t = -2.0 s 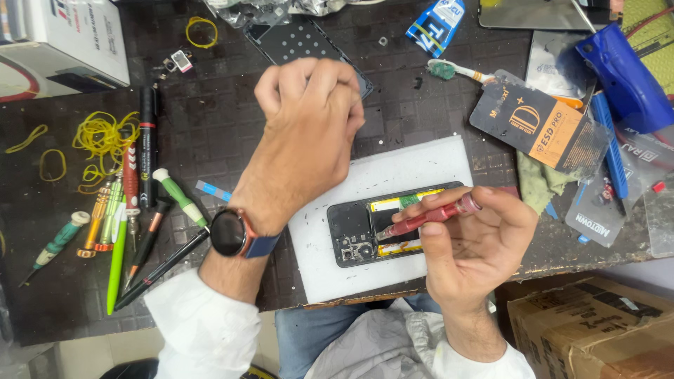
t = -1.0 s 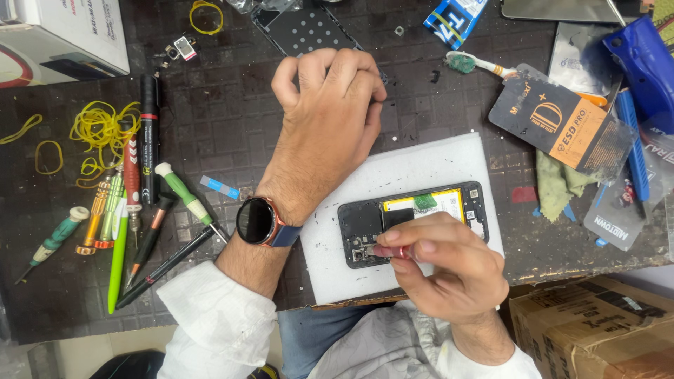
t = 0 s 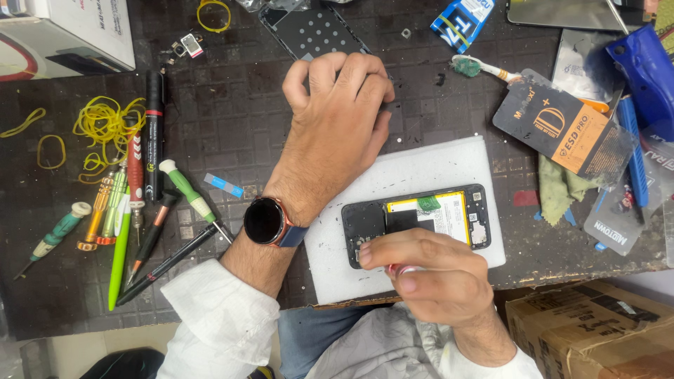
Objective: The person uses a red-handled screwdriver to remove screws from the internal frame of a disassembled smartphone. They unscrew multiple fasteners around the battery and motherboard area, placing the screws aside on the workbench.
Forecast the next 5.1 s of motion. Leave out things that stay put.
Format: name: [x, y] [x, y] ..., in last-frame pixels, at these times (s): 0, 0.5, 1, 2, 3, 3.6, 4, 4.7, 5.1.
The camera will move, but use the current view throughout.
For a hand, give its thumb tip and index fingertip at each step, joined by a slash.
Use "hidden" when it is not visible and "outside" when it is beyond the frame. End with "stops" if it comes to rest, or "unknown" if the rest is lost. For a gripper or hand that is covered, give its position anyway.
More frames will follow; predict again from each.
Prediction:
left hand: [384, 115]/[387, 97] [383, 117]/[385, 100] [384, 115]/[388, 100] [386, 122]/[390, 105] [390, 129]/[390, 124] [395, 130]/[394, 121] stops
right hand: [383, 262]/[401, 270] [390, 259]/[412, 260] [396, 263]/[412, 263] [409, 282]/[384, 254] [384, 287]/[357, 262] [412, 276]/[389, 249] [406, 285]/[387, 262] [417, 294]/[380, 260] [388, 278]/[396, 260]

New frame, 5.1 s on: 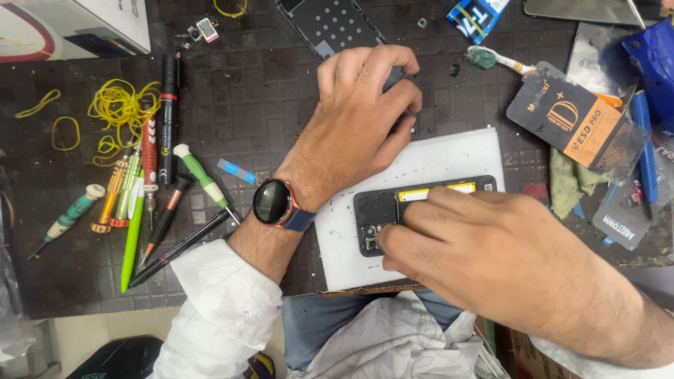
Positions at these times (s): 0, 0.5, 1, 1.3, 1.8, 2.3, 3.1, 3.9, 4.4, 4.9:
red-handled screwdriver: hidden hidden hidden [417, 227] [517, 88] [503, 95] [524, 156] [532, 189] [555, 204] [554, 202]
left hand: [408, 121]/[408, 112] [407, 123]/[407, 112] [406, 122]/[406, 113] [406, 123]/[406, 112] [402, 140]/[409, 107] [411, 127]/[407, 123] [399, 120]/[401, 111] [398, 120]/[402, 102] [440, 263]/[446, 196] [435, 262]/[460, 176]
right hand: [399, 265]/[408, 248] [403, 263]/[405, 237] [418, 252]/[394, 232] [432, 239]/[420, 221] [539, 80]/[569, 69] [524, 85]/[553, 67] [527, 144]/[529, 135] [526, 197]/[534, 179] [551, 212]/[558, 190] [559, 200]/[541, 197]

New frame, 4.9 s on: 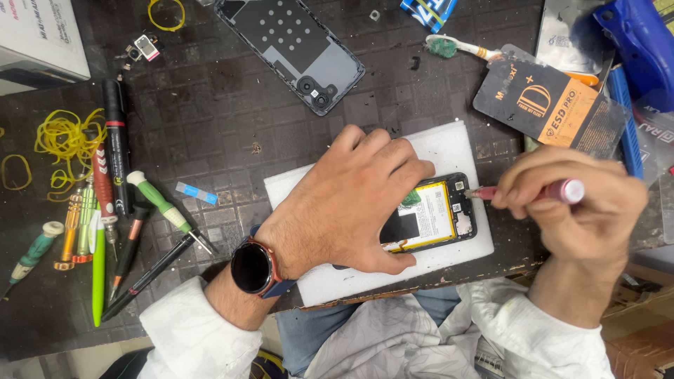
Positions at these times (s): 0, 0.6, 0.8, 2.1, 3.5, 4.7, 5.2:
red-handled screwdriver: [522, 193] [501, 220] [504, 213] [511, 195] [517, 202] [517, 189] [512, 196]
white foam pad: [381, 214] [368, 215] stops
left hand: [407, 265]/[423, 173] [395, 265]/[397, 185] [396, 267]/[399, 186] [398, 269]/[405, 185] stops
right hand: [526, 191]/[511, 187] [476, 239]/[487, 211] [475, 227]/[486, 199] [506, 206]/[539, 182] [496, 203]/[577, 180] [511, 188]/[574, 169] [500, 202]/[583, 176]

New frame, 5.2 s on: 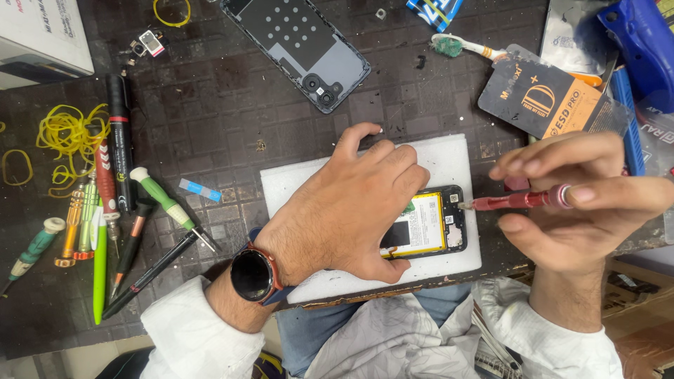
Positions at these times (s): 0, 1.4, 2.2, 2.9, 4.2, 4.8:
red-handled screwdriver: [516, 200] [525, 204] [526, 218] [527, 208] [526, 200] [529, 206]
left hand: [402, 270]/[408, 184] [434, 238]/[424, 197] stops
right hand: [503, 206]/[587, 181] [513, 212]/[587, 184] [535, 234]/[580, 213] [531, 224]/[596, 191] [530, 207]/[591, 182] [524, 221]/[594, 184]

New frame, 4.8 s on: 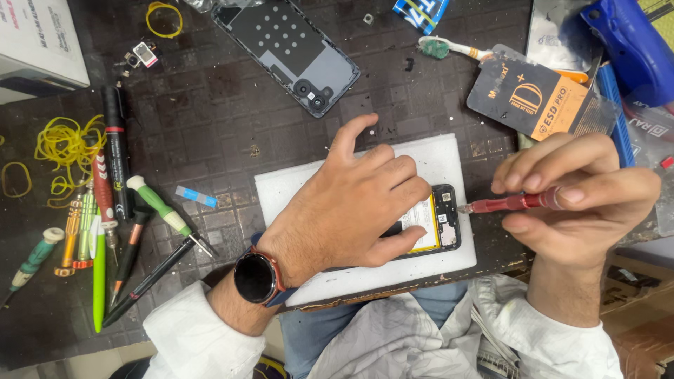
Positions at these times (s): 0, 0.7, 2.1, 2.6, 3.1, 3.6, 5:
left hand: [426, 236]/[413, 199] [422, 236]/[415, 199] [423, 236]/[416, 197] [423, 235]/[416, 196] [421, 237]/[417, 198] [422, 241]/[418, 203] [439, 236]/[429, 206]
right hand: [511, 219]/[574, 179] [522, 215]/[570, 183] [516, 212]/[569, 178] [516, 204]/[572, 177] [523, 208]/[566, 184] [511, 222]/[567, 187] [547, 197]/[587, 178]

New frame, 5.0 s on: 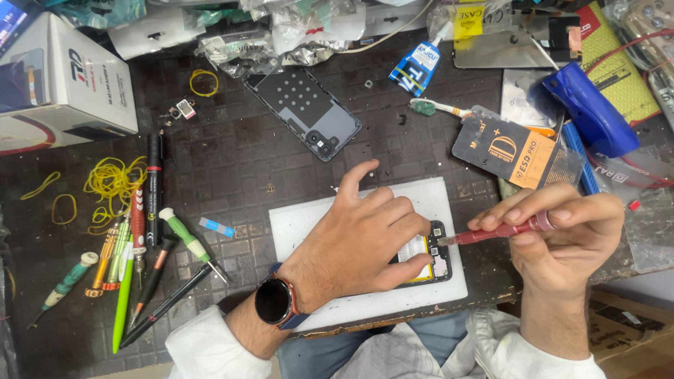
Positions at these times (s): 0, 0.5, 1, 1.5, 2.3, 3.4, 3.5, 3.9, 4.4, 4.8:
red-handled screwdriver: [497, 231] [506, 238] [491, 239] [490, 247] [492, 242] [488, 251] [489, 252] [495, 261] [487, 276] [490, 281]
opened smartphone with exposed battery: [392, 259] [390, 257] [387, 257] [387, 256] [386, 255] [388, 257] [388, 257] [390, 260] [390, 268] [389, 281]
left hand: [431, 263]/[421, 236] [421, 245]/[411, 235] [420, 242]/[408, 233] [420, 241]/[406, 234] [417, 241]/[404, 232] [417, 242]/[405, 231] [418, 242]/[406, 231] [418, 245]/[405, 234] [415, 252]/[404, 242] [415, 262]/[404, 254]
right hand: [521, 227]/[552, 211] [523, 236]/[554, 214] [500, 244]/[527, 223] [500, 258]/[536, 236] [507, 249]/[544, 228] [499, 262]/[531, 248] [499, 261]/[529, 250] [507, 281]/[542, 265] [498, 293]/[518, 289] [494, 295]/[532, 291]

